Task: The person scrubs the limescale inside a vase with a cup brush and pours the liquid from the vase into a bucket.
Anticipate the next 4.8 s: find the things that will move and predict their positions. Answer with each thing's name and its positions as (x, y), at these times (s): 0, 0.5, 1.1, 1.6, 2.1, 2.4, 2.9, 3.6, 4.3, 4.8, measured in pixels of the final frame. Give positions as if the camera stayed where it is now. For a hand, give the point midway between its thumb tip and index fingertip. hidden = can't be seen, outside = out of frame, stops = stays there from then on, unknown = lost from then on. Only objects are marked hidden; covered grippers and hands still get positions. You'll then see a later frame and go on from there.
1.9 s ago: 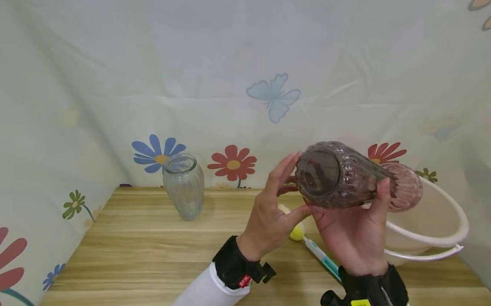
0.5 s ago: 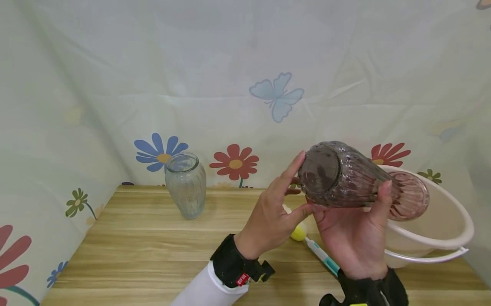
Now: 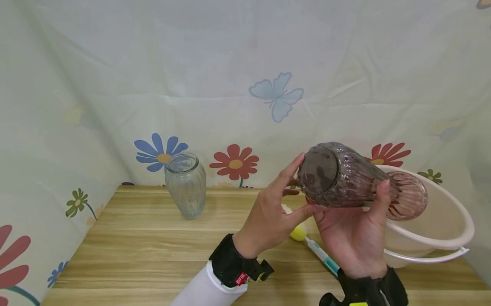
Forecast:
pink ribbed glass vase: (360, 181) (360, 183) (358, 183) (340, 185) (309, 193) (286, 203) (263, 218) (242, 227) (201, 230) (168, 224)
left hand: (312, 182) (305, 181) (303, 180) (298, 197) (291, 204) (286, 211) (275, 217) (252, 225) (216, 227) (183, 218)
right hand: (360, 166) (353, 168) (334, 174) (313, 182) (284, 199) (277, 212) (258, 228) (249, 237) (220, 247) (194, 250)

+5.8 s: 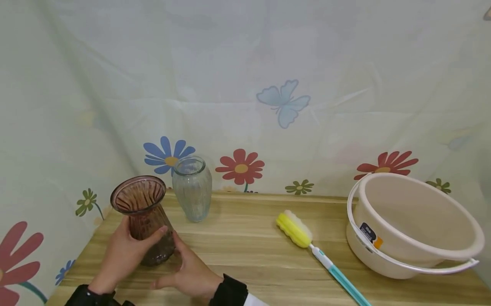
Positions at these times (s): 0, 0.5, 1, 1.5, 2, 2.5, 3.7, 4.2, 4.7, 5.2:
left hand: (161, 213) (155, 213) (151, 214) (148, 220) (142, 243) (163, 257) (226, 243) (201, 218) (192, 204) (193, 195)
right hand: (169, 249) (167, 248) (165, 247) (168, 249) (179, 250) (192, 253) (221, 248) (232, 215) (225, 201) (221, 198)

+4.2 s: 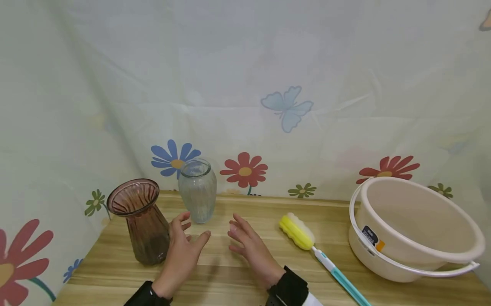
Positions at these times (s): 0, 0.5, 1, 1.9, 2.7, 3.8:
clear glass vase: (198, 190) (198, 190) (198, 190) (197, 190) (197, 190) (227, 204)
left hand: (205, 219) (197, 205) (198, 197) (203, 188) (203, 188) (233, 203)
right hand: (236, 217) (229, 203) (226, 200) (220, 204) (221, 204) (250, 200)

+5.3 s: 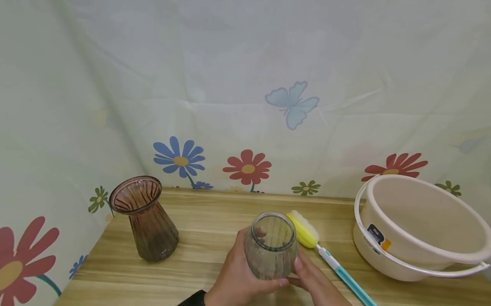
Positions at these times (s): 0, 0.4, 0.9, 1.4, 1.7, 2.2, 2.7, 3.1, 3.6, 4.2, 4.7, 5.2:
left hand: (274, 245) (276, 249) (277, 249) (285, 236) (289, 237) stops
right hand: (293, 244) (296, 251) (298, 251) (299, 248) (299, 248) (299, 248) (297, 245) (301, 250) (341, 266) (347, 279) (350, 283) (355, 273)

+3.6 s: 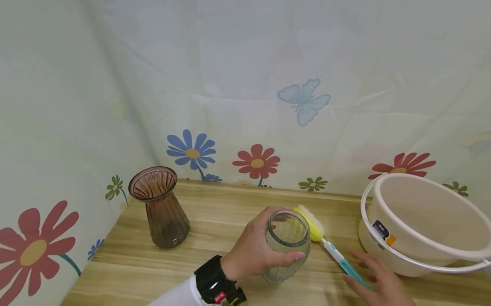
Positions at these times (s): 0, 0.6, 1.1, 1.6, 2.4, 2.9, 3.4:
yellow sponge cup brush with teal handle: (333, 251) (333, 251) (332, 252) (335, 248) (333, 225) (329, 216) (328, 210)
right hand: (345, 259) (350, 273) (354, 277) (359, 267) (363, 228) (357, 211) (362, 200)

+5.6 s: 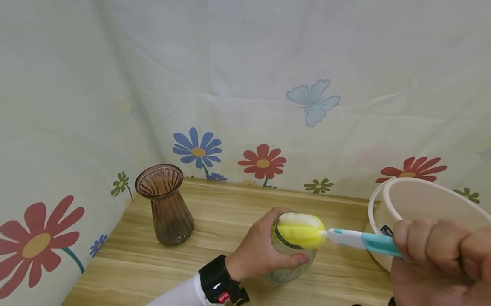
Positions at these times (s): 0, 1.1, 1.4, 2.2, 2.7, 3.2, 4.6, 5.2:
yellow sponge cup brush with teal handle: (354, 239) (327, 229) (322, 229) (301, 233) (298, 232) (295, 234) (318, 226) (316, 224)
right hand: (470, 252) (391, 217) (372, 209) (326, 207) (311, 207) (302, 207) (371, 193) (365, 188)

